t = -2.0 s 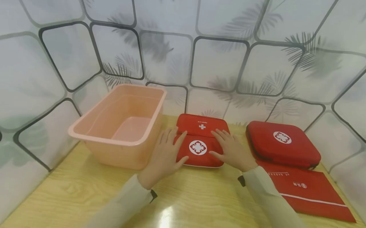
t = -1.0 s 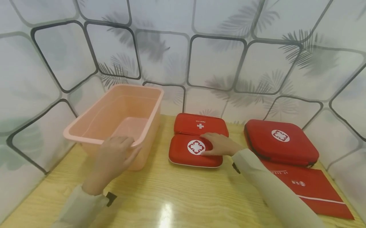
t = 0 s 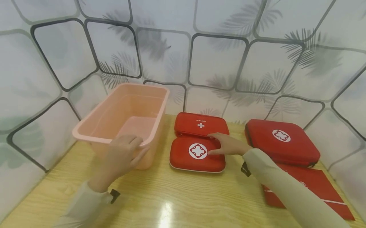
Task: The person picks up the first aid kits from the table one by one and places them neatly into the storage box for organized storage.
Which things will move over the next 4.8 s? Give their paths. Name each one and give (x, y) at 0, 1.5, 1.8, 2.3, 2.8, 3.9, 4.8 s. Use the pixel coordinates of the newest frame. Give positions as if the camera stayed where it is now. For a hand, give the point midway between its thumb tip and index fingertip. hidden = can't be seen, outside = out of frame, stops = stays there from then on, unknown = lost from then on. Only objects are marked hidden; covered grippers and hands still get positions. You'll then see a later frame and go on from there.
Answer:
left hand: (143, 145) (131, 145) (131, 146) (131, 146) (130, 145) stops
right hand: (207, 145) (216, 153) (216, 152) (216, 151) (217, 146) (213, 143) (213, 141)

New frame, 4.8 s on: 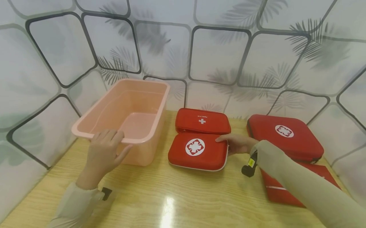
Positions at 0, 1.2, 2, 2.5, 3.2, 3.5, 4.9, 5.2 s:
small red hard first aid case with round white emblem: (198, 151) (204, 103) (163, 82) (148, 88) (128, 96) (128, 100) hidden (138, 125)
right hand: (214, 138) (225, 93) (182, 74) unknown

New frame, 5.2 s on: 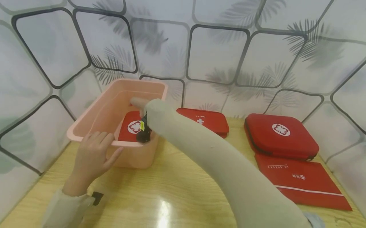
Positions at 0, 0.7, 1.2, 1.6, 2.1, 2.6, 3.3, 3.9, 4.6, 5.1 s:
left hand: (118, 144) (117, 145) (121, 145) (125, 143) stops

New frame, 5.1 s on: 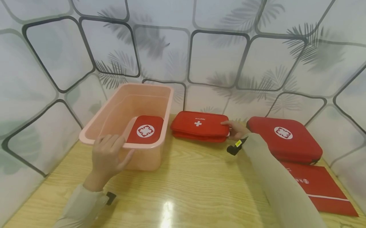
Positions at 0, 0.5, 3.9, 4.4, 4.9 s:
red soft first aid pouch with white cross: (200, 126) (201, 129) (210, 130) (210, 132) (211, 134)
right hand: (220, 123) (222, 124) (233, 120) unknown

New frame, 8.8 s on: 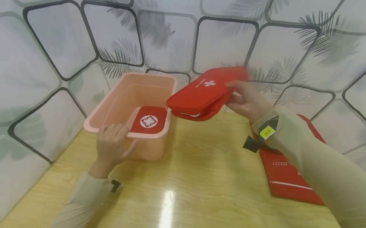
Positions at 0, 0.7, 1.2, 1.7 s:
red soft first aid pouch with white cross: (207, 92) (151, 76) (131, 94) (138, 106)
right hand: (222, 81) (167, 62) (142, 80) (142, 95)

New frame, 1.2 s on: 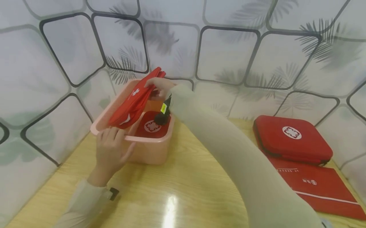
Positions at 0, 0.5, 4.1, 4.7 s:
red soft first aid pouch with white cross: (137, 99) (143, 111) (151, 119) (151, 119)
left hand: (130, 138) (131, 138) (140, 137) (140, 138)
right hand: (147, 86) (146, 101) (151, 98) (187, 110)

